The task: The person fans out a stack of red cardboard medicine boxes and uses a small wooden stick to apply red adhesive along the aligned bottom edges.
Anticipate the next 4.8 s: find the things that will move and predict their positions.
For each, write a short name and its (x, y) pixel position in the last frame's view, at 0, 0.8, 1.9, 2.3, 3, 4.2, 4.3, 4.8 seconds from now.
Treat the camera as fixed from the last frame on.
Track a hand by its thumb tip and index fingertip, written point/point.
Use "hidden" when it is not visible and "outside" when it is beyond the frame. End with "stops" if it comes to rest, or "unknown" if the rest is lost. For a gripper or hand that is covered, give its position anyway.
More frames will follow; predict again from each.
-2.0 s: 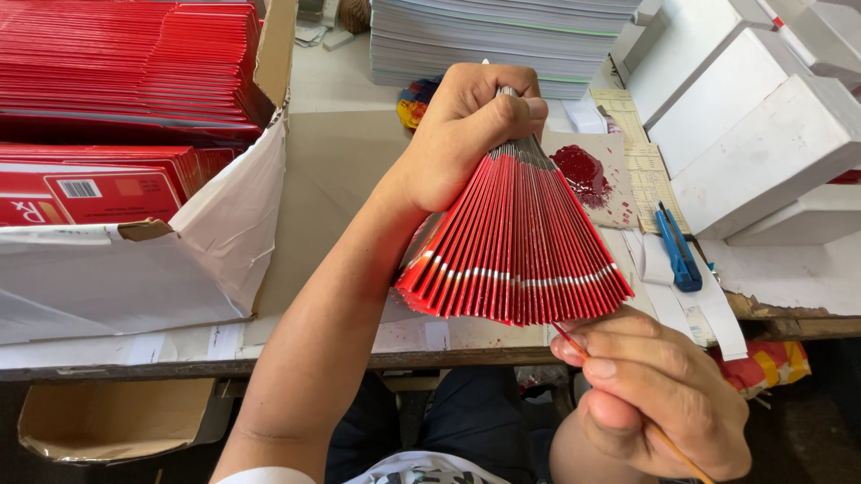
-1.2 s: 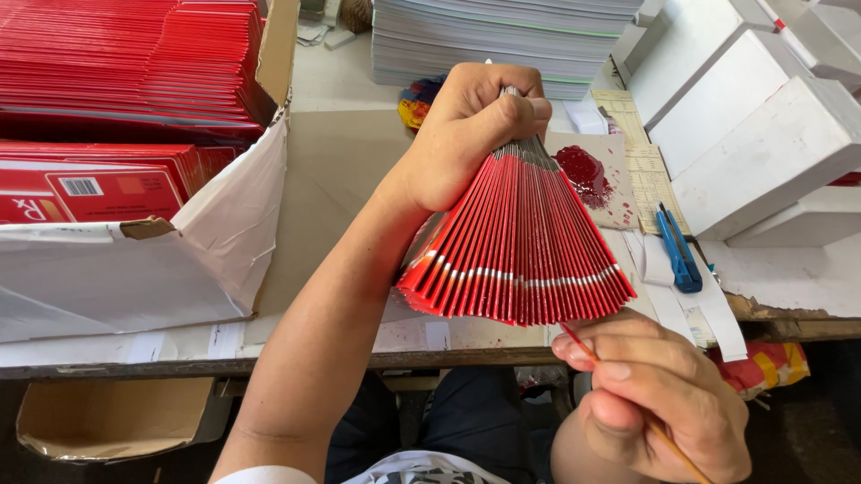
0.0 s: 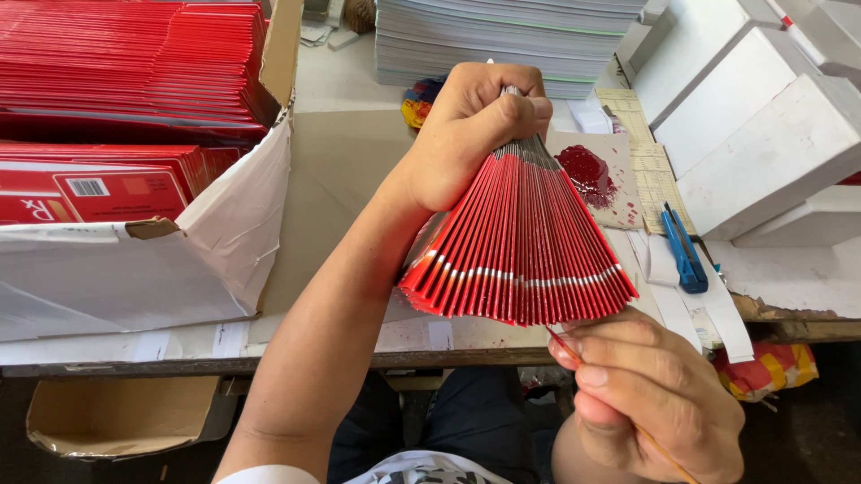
thin wooden stick with red tip: (631, 421) (626, 418) (628, 422) (631, 424) (622, 425) (620, 428) (626, 429) (635, 240)
right hand: (584, 394)/(603, 362) (574, 386)/(600, 361) (569, 386)/(585, 359) (574, 386)/(591, 363) (561, 377)/(579, 359) (568, 386)/(582, 364) (563, 387)/(577, 364) (626, 409)/(621, 374)

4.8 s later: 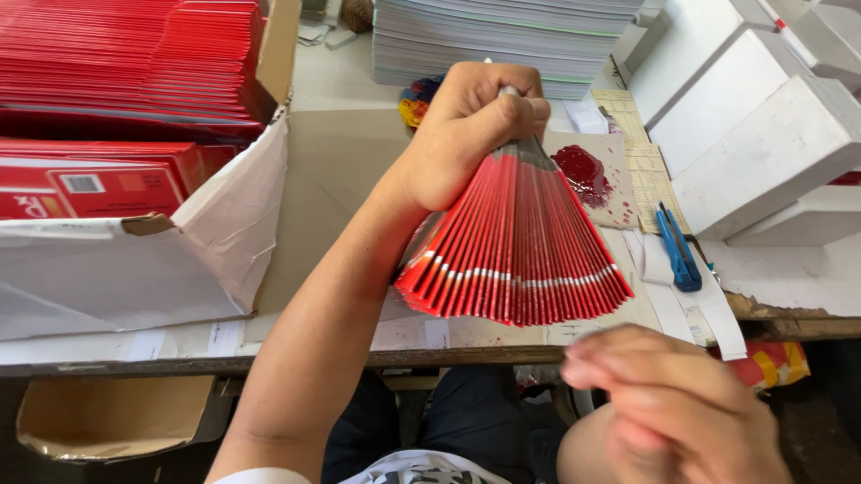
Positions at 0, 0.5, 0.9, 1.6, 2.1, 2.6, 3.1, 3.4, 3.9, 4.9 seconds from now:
bundle of flat red medicine boxes: (511, 229) (479, 239) (464, 242) (523, 234) (520, 231) stops
thin wooden stick with red tip: (633, 243) (636, 189) (618, 185) (649, 428) (663, 423) (664, 431) (676, 443) (678, 446) (671, 446) (656, 442)
left hand: (539, 106)/(523, 141) (502, 119)/(500, 145) (488, 125)/(497, 150) (535, 115)/(521, 143) (540, 108)/(519, 141) (538, 105)/(512, 141) (535, 107)/(514, 142) (533, 106)/(514, 139) (539, 102)/(514, 139) (538, 101)/(507, 138)
right hand: (620, 413)/(616, 378) (610, 186)/(607, 189) (596, 188)/(594, 193) (614, 422)/(606, 394) (611, 394)/(604, 355) (603, 387)/(600, 356) (601, 392)/(597, 355) (591, 379)/(596, 346) (592, 383)/(598, 350) (595, 395)/(597, 361)

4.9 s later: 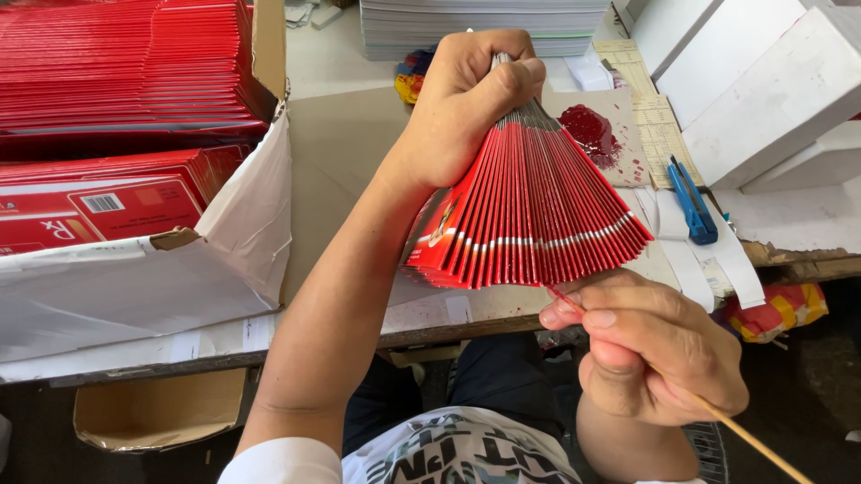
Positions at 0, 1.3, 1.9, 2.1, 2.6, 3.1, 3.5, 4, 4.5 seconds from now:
thin wooden stick with red tip: (669, 379) (655, 384) (646, 383) (644, 383) (646, 383) (634, 385) (635, 384) (637, 387) (633, 381)
right hand: (608, 342)/(609, 311) (590, 343)/(597, 314) (577, 339)/(587, 314) (571, 340)/(584, 311) (574, 337)/(588, 308) (563, 344)/(578, 313) stops

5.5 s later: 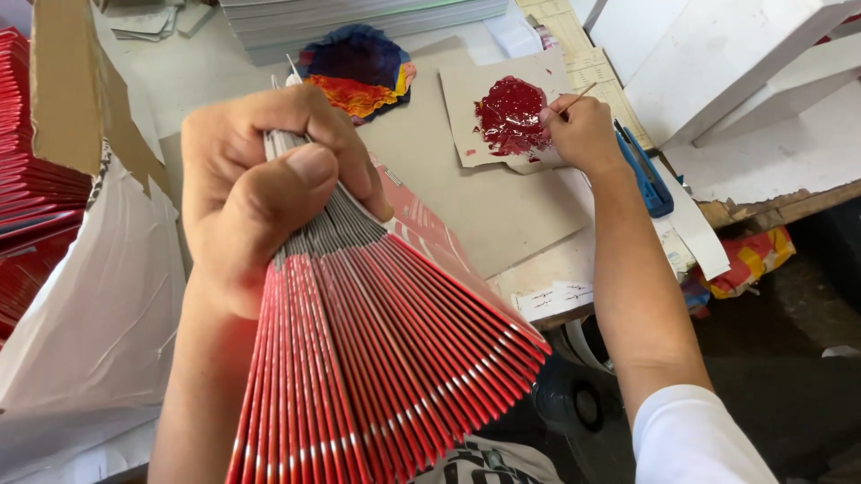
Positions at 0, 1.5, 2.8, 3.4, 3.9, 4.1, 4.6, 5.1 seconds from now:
bundle of flat red medicine boxes: (361, 336) (381, 331) (396, 331) (396, 330) stops
thin wooden stick with red tip: (565, 106) outside outside outside outside outside outside outside
left hand: (310, 166)/(351, 180) (341, 158)/(338, 206) (359, 158)/(354, 204) (356, 157)/(360, 201) stops
right hand: (545, 112)/(543, 122) outside outside outside outside outside outside outside

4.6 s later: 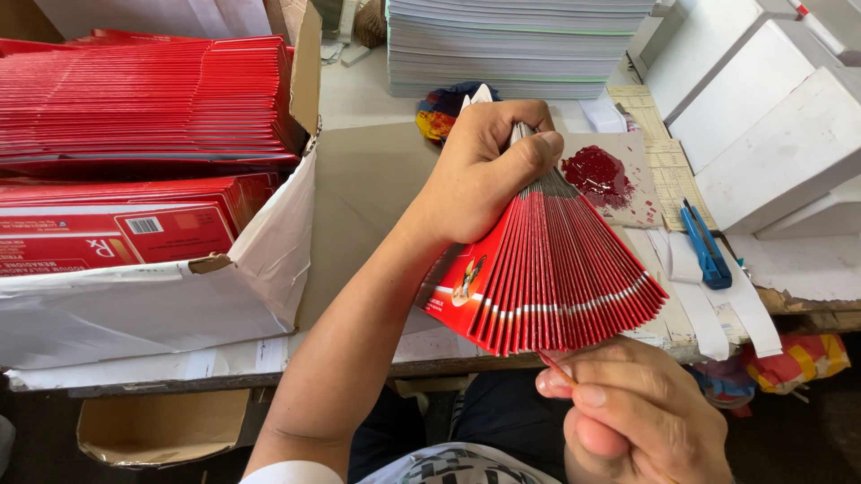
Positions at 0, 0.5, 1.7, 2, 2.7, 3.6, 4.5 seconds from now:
thin wooden stick with red tip: (622, 426) (618, 427) (612, 425) (613, 428) (604, 427) (600, 428) (594, 439)
right hand: (579, 424)/(598, 384) (591, 433)/(597, 389) (574, 429)/(590, 386) (576, 426)/(585, 384) (559, 422)/(575, 385) (559, 428)/(573, 389) (561, 442)/(568, 390)

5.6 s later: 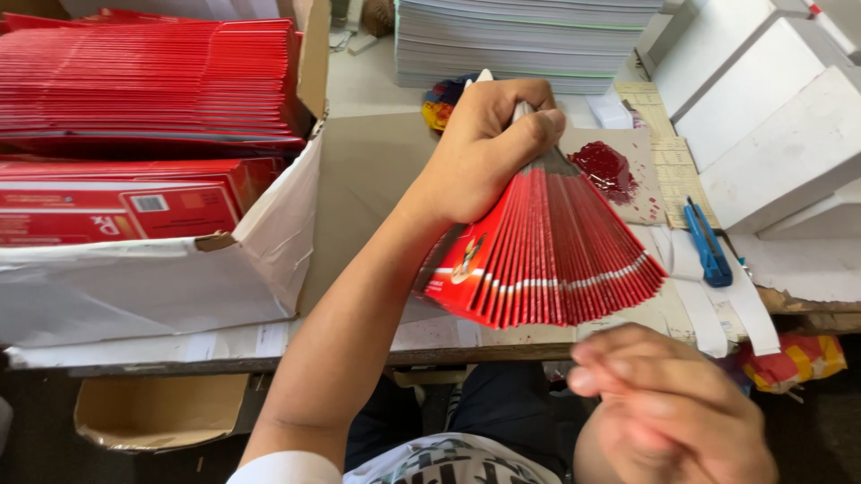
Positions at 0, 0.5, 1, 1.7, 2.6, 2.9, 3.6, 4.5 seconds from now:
bundle of flat red medicine boxes: (542, 235) (523, 254) (518, 258) (527, 252) (540, 239) stops
thin wooden stick with red tip: hidden (675, 188) (660, 181) (793, 207) (589, 440) (595, 439) (589, 434) (578, 435)
left hand: (557, 117)/(533, 151) (534, 129)/(532, 153) (521, 132)/(522, 156) (529, 125)/(523, 152) (550, 120)/(524, 152) stops
right hand: (631, 422)/(617, 378) (648, 175)/(643, 188) (637, 174)/(636, 183) (756, 173)/(749, 175) (551, 427)/(561, 382) (557, 424)/(564, 380) (548, 422)/(557, 378) (532, 414)/(551, 379)

